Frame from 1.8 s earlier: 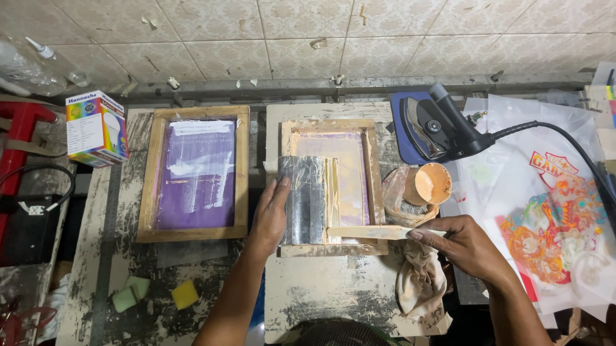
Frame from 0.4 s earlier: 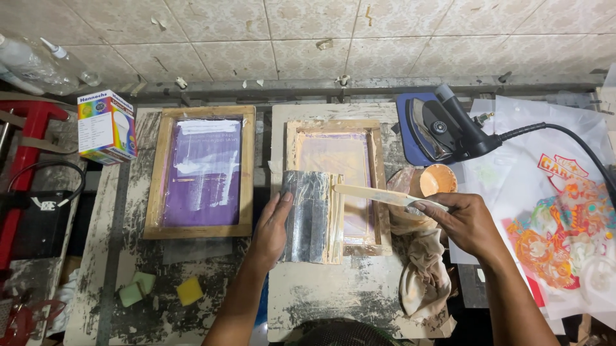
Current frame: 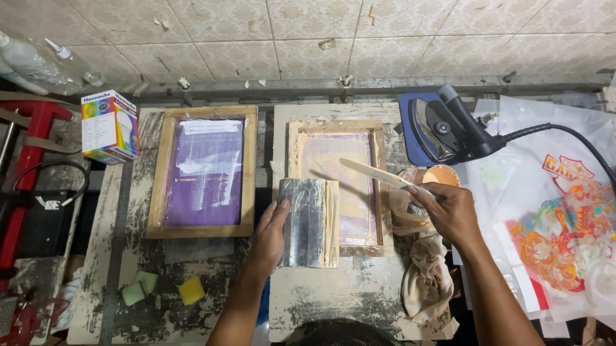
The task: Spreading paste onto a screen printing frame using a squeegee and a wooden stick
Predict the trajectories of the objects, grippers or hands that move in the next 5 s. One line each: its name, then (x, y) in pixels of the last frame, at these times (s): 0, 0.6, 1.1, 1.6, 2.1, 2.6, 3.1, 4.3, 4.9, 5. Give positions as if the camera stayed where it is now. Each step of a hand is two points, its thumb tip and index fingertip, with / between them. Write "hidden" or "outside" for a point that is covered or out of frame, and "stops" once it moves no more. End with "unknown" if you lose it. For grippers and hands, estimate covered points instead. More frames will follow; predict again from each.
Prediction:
metal-handled squeegee: (308, 223) (303, 219) (301, 218) (303, 213) (308, 214) (312, 216) (313, 217) (307, 210) (301, 196) (301, 199)
flat wooden stick: (387, 178) (352, 179) (347, 181) (359, 202) (403, 194) (391, 187) (383, 189) (378, 236) (397, 254) (404, 222)
left hand: (287, 201)/(275, 201) (283, 198)/(272, 201) (282, 194)/(270, 198) (287, 191)/(271, 194) (294, 194)/(276, 197) (297, 198)/(296, 195) (300, 196)/(291, 196) (292, 188)/(277, 189) (283, 179)/(280, 178) (286, 182)/(288, 183)
right hand: (408, 190)/(407, 189) (369, 207)/(365, 191) (360, 209)/(354, 198) (375, 241)/(368, 230) (437, 221)/(426, 211) (421, 205)/(416, 190) (417, 209)/(411, 192) (409, 254)/(400, 232) (425, 267)/(415, 249) (430, 245)/(423, 226)

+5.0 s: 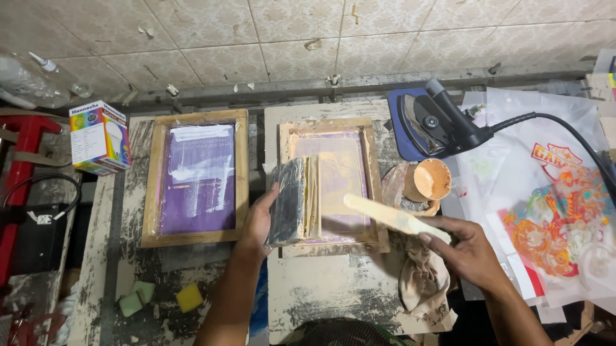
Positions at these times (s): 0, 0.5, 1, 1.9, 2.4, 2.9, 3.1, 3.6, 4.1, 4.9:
metal-handled squeegee: (294, 201) (309, 212) (307, 214) (297, 205) (279, 205) (278, 203) (282, 202) (294, 211) (309, 219) (336, 173)
flat wooden stick: (397, 218) (379, 183) (371, 187) (375, 247) (329, 189) (327, 188) (332, 200) (459, 198) (432, 195) (441, 201)
left hand: (277, 185)/(280, 186) (300, 192)/(312, 194) (299, 193)/(310, 195) (283, 194)/(285, 194) (262, 194)/(272, 192) (263, 189)/(272, 190) (265, 187)/(273, 187) (270, 201)/(273, 196) (290, 215)/(291, 206) (311, 203)/(309, 206)
right hand: (423, 240)/(415, 221) (396, 205)/(396, 188) (389, 209)/(390, 191) (397, 262)/(389, 244) (356, 213)/(348, 197) (348, 214)/(339, 200) (352, 229)/(343, 215) (484, 236)/(477, 215) (437, 219)/(440, 200) (354, 182)/(348, 177)

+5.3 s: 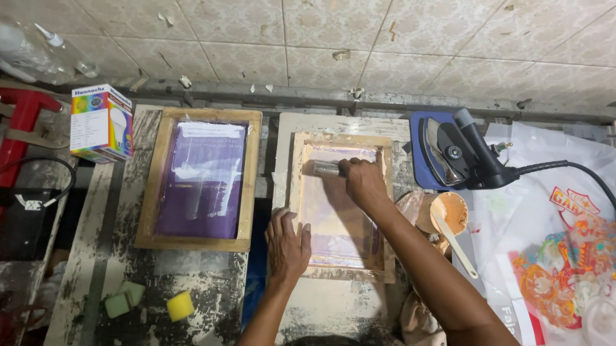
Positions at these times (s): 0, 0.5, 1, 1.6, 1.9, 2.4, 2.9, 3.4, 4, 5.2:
metal-handled squeegee: (337, 169) (343, 185) (343, 175) (343, 180) (343, 208) (337, 210) (341, 198) (339, 180) (343, 192) (341, 184)
right hand: (350, 179)/(343, 175) (349, 192)/(343, 186) (350, 184)/(348, 182) (349, 197)/(347, 194) (350, 214)/(350, 214) (347, 205)/(346, 216) (346, 204)/(340, 196) (345, 179)/(344, 188) (347, 205)/(343, 191) (344, 188)/(341, 193)

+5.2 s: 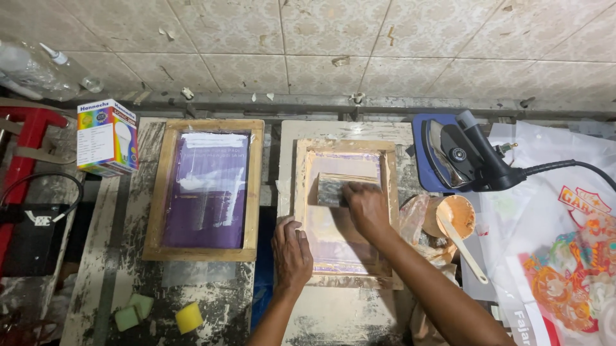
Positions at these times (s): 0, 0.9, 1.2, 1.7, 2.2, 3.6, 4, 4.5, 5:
metal-handled squeegee: (346, 190) (344, 238) (349, 184) (348, 175) (345, 241) (347, 231) (347, 217) (344, 184) (348, 205)
right hand: (349, 194)/(346, 200) (355, 238)/(352, 242) (353, 191)/(351, 193) (362, 173)/(357, 181) (356, 239)/(354, 240) (359, 228)/(354, 223) (353, 226)/(352, 223) (357, 196)/(358, 191) (358, 217)/(359, 213)

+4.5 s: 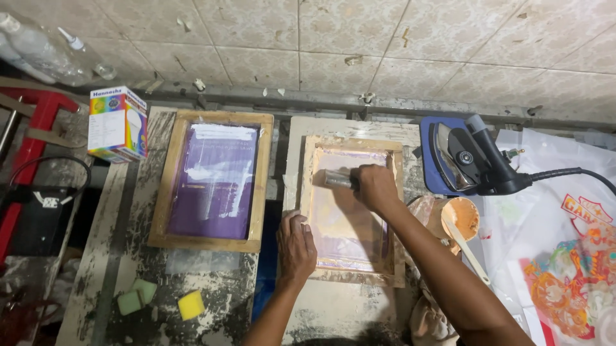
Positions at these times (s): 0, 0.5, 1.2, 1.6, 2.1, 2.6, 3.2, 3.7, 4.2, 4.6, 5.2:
metal-handled squeegee: (349, 180) (353, 201) (352, 163) (348, 225) (350, 195) (352, 167) (357, 212) (352, 231) (352, 182) (359, 155) (347, 200)
right hand: (361, 192)/(363, 187) (362, 212)/(364, 209) (363, 174)/(360, 173) (357, 241)/(358, 234) (354, 208)/(351, 206) (363, 169)/(362, 173) (371, 228)/(372, 221) (353, 239)/(358, 230) (356, 188)/(355, 175) (369, 161)/(365, 155) (349, 209)/(346, 197)

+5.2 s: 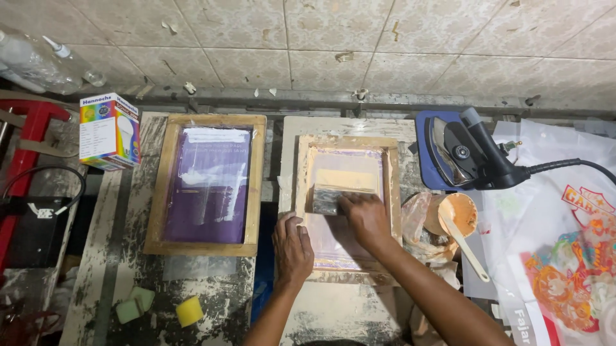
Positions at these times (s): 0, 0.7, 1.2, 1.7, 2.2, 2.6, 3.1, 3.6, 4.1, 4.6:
metal-handled squeegee: (342, 201) (349, 215) (345, 193) (341, 216) (344, 204) (344, 163) (346, 223) (343, 221) (344, 187) (349, 177)
right hand: (345, 210)/(341, 198) (357, 219)/(353, 216) (351, 185)/(347, 189) (351, 213)/(350, 220) (346, 205)/(343, 206) (355, 162)/(352, 169) (359, 231)/(358, 226) (352, 229)/(346, 222) (349, 186)/(352, 192) (352, 193)/(351, 190)

